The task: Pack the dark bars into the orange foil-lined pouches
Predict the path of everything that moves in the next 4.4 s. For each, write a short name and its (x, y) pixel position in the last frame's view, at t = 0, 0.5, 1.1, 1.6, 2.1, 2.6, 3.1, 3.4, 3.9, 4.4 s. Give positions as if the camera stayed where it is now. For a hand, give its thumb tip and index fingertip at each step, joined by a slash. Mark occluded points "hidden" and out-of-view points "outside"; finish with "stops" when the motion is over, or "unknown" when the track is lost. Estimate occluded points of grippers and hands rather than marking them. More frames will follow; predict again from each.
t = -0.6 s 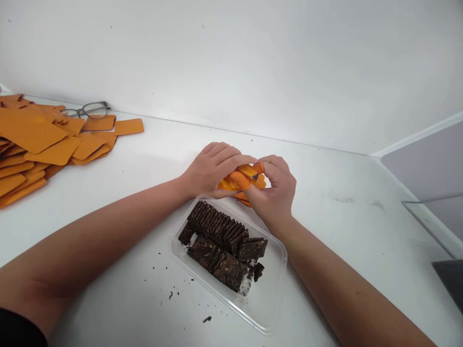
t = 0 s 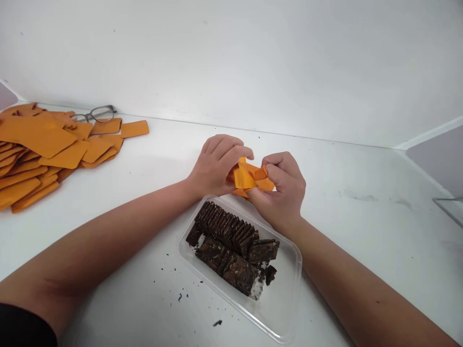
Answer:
orange foil-lined pouch: (242, 175) (229, 157) (230, 159) (232, 157) (240, 159) (238, 173) (235, 172) (234, 167) (237, 170) (243, 160)
left hand: (251, 172)/(248, 160) (235, 160)/(222, 151) (245, 167)/(217, 146) (251, 170)/(219, 145) (250, 174)/(240, 140) (246, 189)/(250, 162) (240, 182)/(243, 164) (243, 182)/(242, 159) (239, 185)/(246, 160) (244, 176)/(252, 145)
right hand: (248, 174)/(264, 185) (225, 189)/(238, 162) (230, 183)/(230, 166) (241, 174)/(255, 147) (254, 166)/(258, 163) (239, 178)/(252, 182) (236, 180)/(242, 167) (241, 178)/(242, 166) (259, 172)/(251, 180) (272, 165)/(259, 173)

